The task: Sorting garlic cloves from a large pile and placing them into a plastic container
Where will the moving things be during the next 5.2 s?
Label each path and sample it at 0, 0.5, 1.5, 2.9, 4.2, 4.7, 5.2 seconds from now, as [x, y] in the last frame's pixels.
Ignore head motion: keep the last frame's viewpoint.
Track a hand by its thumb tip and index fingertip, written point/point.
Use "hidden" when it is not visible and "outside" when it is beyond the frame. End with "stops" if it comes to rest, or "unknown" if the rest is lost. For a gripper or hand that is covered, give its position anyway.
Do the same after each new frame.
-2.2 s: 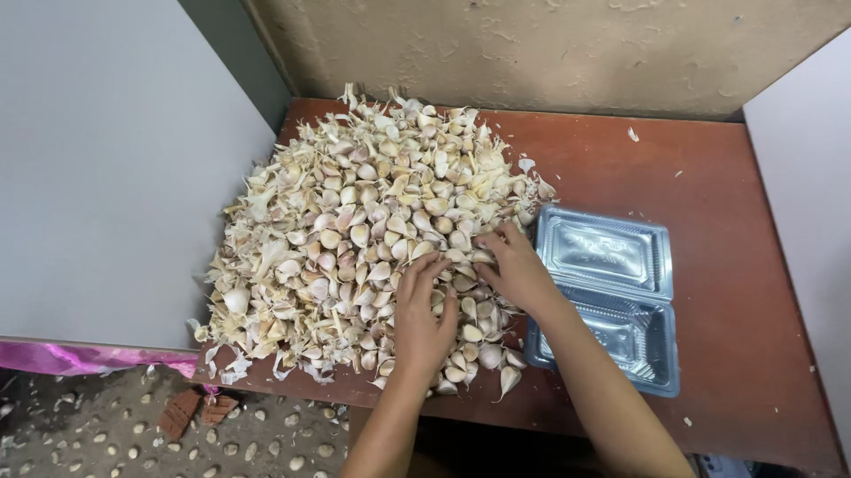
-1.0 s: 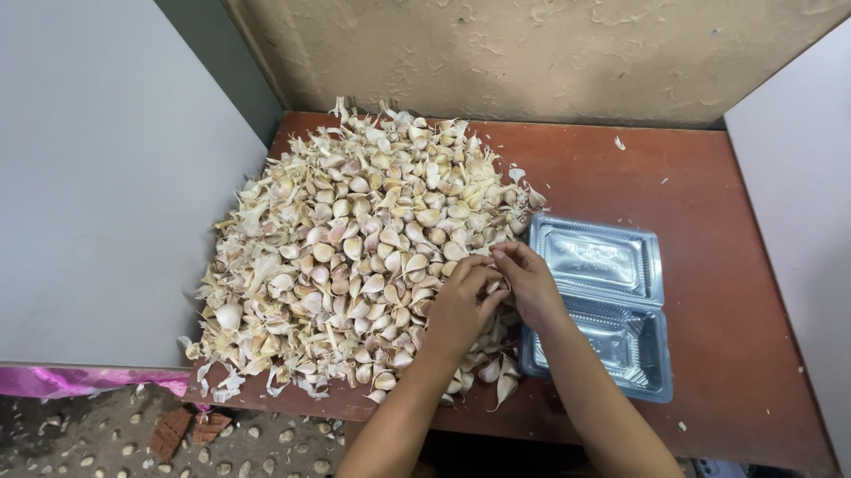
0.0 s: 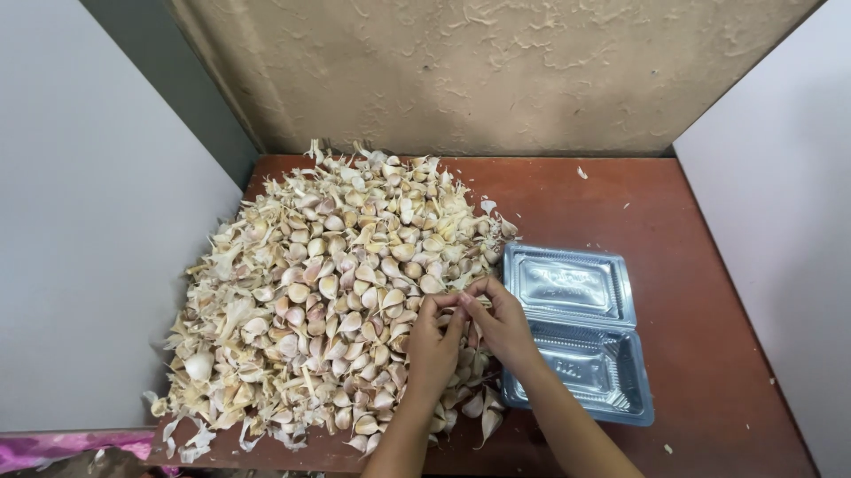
slender tan garlic clove: hidden hidden hidden hidden [562, 335] [566, 343] [569, 351]
left hand: [463, 303]/[460, 300] [464, 307]/[473, 291] [450, 307]/[458, 306] [497, 347]/[514, 332] [536, 349]/[544, 340] [525, 347]/[533, 325] [446, 335]/[452, 315]
right hand: [465, 296]/[463, 301] [484, 315]/[461, 282] [492, 328]/[485, 298] [538, 351]/[537, 337] [567, 345]/[570, 337] [557, 348]/[554, 337] [469, 337]/[448, 298]

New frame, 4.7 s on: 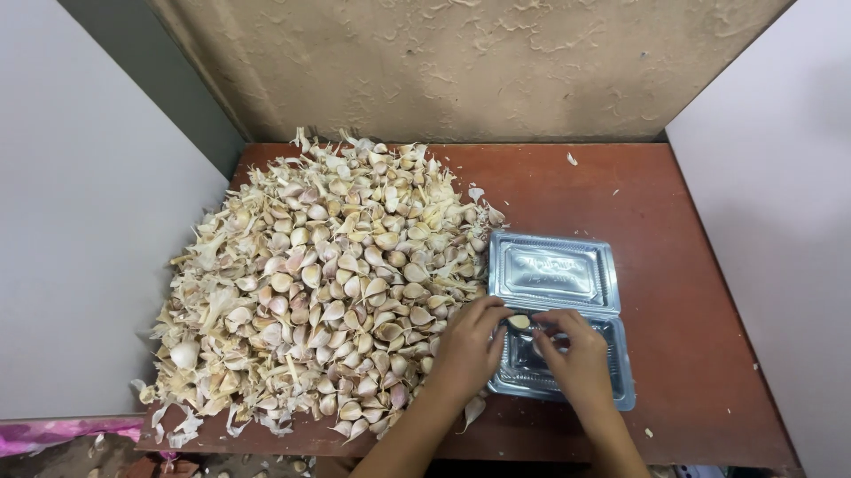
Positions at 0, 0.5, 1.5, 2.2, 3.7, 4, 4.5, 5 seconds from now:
pinkish garlic clove: hidden hidden [492, 316] [526, 339] [508, 326] stops
small brown garlic clove: hidden hidden hidden [583, 319] [534, 345] stops
left hand: [503, 332]/[511, 310] [423, 320]/[429, 300] [504, 338]/[491, 308] [511, 334]/[521, 320] [466, 316]/[473, 298] [486, 334]/[494, 318] [498, 344]/[521, 312] [461, 315]/[473, 286]
right hand: [536, 333]/[533, 323] [450, 322]/[429, 284] [483, 282]/[482, 283] [562, 307]/[558, 309] [542, 327]/[527, 310] [543, 331]/[542, 316] [534, 329]/[535, 317] [500, 275]/[505, 272]

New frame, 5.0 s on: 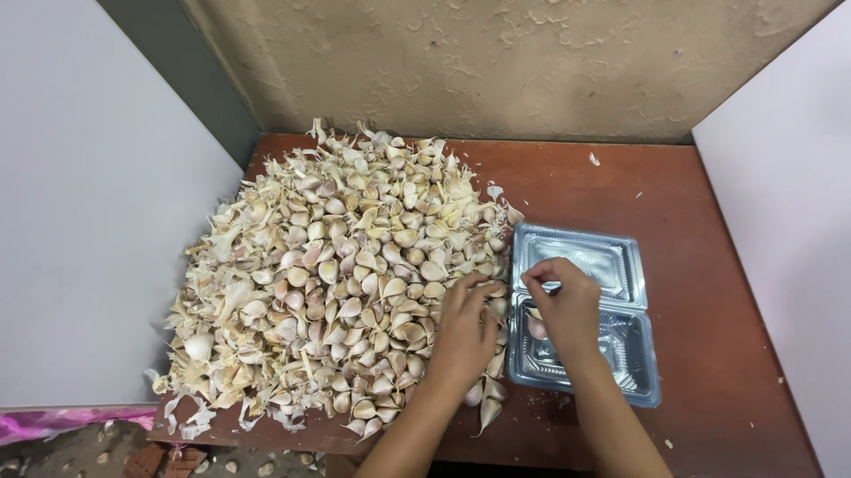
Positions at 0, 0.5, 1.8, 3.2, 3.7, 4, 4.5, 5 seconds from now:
cream garlic clove: hidden hidden [506, 312] [552, 327] [554, 333] [555, 337] hidden hidden
pinkish white garlic clove: hidden hidden [504, 288] [593, 309] [594, 309] [586, 307] [583, 319] [566, 321]
left hand: [485, 318]/[499, 288] [418, 292]/[427, 274] [518, 321]/[492, 293] [545, 339]/[546, 324] [552, 355]/[548, 329] [551, 347]/[543, 319] [544, 344]/[553, 333] [537, 339]/[541, 328]
right hand: [524, 277]/[530, 275] [426, 292]/[418, 248] [518, 262]/[501, 269] [579, 309]/[571, 311] [581, 304]/[569, 312] [578, 304]/[561, 311] [580, 323]/[573, 314] [546, 348]/[544, 342]

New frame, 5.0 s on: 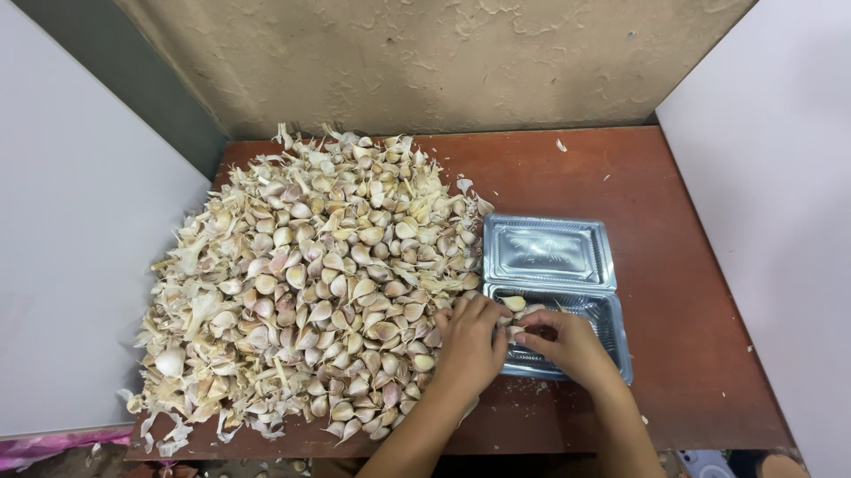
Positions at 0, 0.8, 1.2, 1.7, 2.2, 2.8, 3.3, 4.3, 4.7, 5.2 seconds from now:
plump ivory garlic clove: hidden hidden hidden hidden hidden hidden [448, 299] [439, 298] [427, 291] [428, 297]
pale pink garlic clove: hidden hidden hidden hidden hidden [451, 282] [466, 304] [472, 286] [477, 290] [452, 300]
left hand: [505, 329]/[509, 318] [507, 329]/[507, 316] [499, 329]/[504, 317] [385, 305]/[386, 289] [382, 306]/[388, 292] [431, 287]/[433, 276] [402, 291]/[400, 266] [422, 292]/[421, 281] [410, 294]/[414, 278] [419, 298]/[422, 287]
right hand: [517, 338]/[516, 331] [539, 316]/[531, 301] [515, 343]/[515, 331] [407, 315]/[390, 263] [416, 300]/[402, 268] [431, 302]/[427, 286] [443, 279]/[434, 265] [447, 286]/[446, 266] [458, 293]/[456, 283] [435, 304]/[428, 286]

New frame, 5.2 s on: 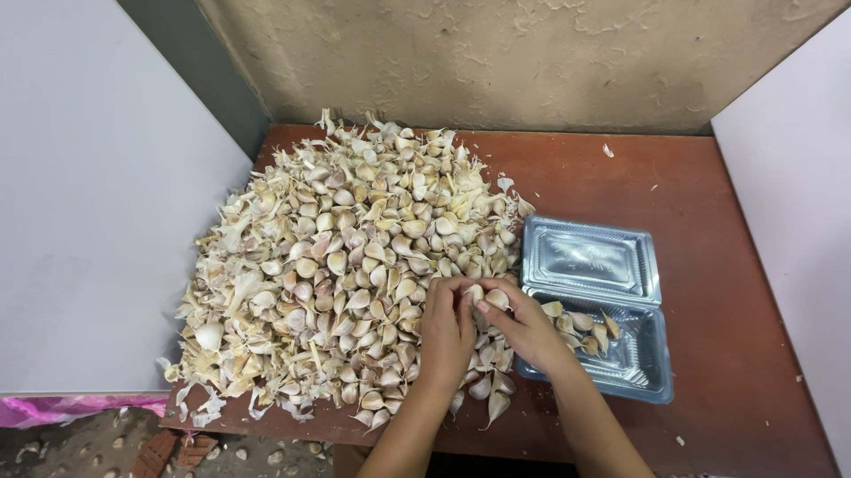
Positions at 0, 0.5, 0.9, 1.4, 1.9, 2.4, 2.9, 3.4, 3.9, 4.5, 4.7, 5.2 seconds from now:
plump ivory garlic clove: [475, 293] [496, 282] [492, 283] [486, 292] [486, 290] [492, 294] [490, 301] [487, 302] [493, 302] [497, 300] [499, 300] [506, 301]
pale pink garlic clove: [497, 299] [512, 307] [514, 290] [509, 296] [506, 302] [516, 303] [517, 305] [518, 308] [520, 310] [526, 309] [528, 309] hidden
left hand: [467, 294]/[471, 284] [468, 299]/[473, 291] [489, 309]/[489, 306] [476, 308]/[476, 304] [472, 300]/[472, 303] [495, 319]/[482, 282] [478, 303]/[480, 302] [458, 295]/[460, 286] [477, 305]/[479, 299] [503, 321]/[493, 286] [498, 317]/[492, 289] [490, 317]/[491, 311]
right hand: [480, 302]/[473, 283] [505, 282]/[488, 260] [493, 286]/[483, 269] [490, 294]/[481, 287] [486, 306]/[477, 284] [497, 302]/[486, 307] [493, 309]/[478, 299] [490, 310]/[477, 294] [488, 309]/[480, 294] [495, 301]/[488, 283] [498, 301]/[489, 284] [507, 298]/[495, 288]

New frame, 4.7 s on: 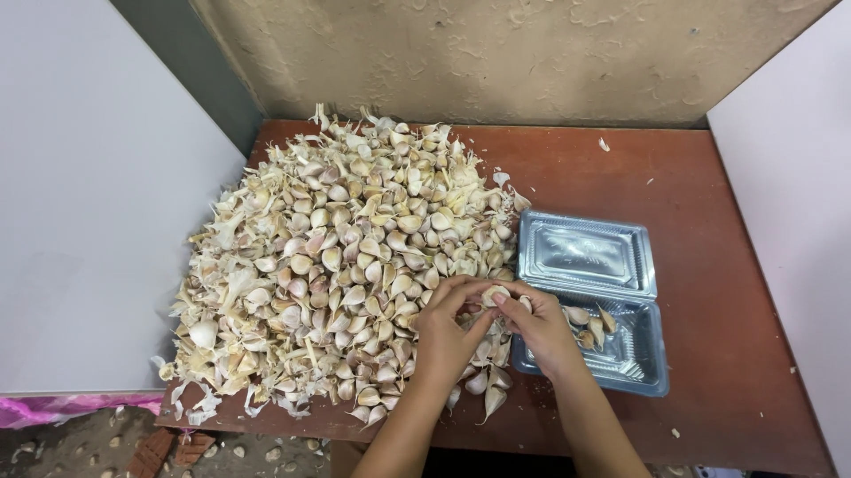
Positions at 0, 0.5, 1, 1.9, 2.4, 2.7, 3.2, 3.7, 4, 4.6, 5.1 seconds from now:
plump ivory garlic clove: [495, 295] [502, 296] [501, 297] [532, 322] [554, 335] hidden hidden hidden hidden [551, 344] [551, 344]
pale pink garlic clove: [524, 304] hidden hidden [603, 327] [615, 319] [622, 315] [581, 325] [485, 310] [483, 325] [523, 319] [546, 331]
left hand: [493, 312]/[487, 285] [485, 312]/[486, 306] [486, 305]/[472, 266] [533, 329]/[529, 310] [546, 343]/[565, 328] [556, 353]/[557, 342] [591, 351]/[588, 302] [485, 312]/[501, 308] [513, 323]/[504, 307] [530, 333]/[545, 304] [550, 348]/[559, 323]
right hand: [493, 296]/[485, 280] [503, 293]/[491, 283] [501, 298]/[488, 287] [563, 319]/[556, 304] [625, 303]/[609, 300] [632, 316]/[607, 290] [575, 323]/[558, 327] [526, 311]/[507, 294] [509, 308]/[498, 293] [617, 330]/[587, 312] [598, 343]/[581, 315]

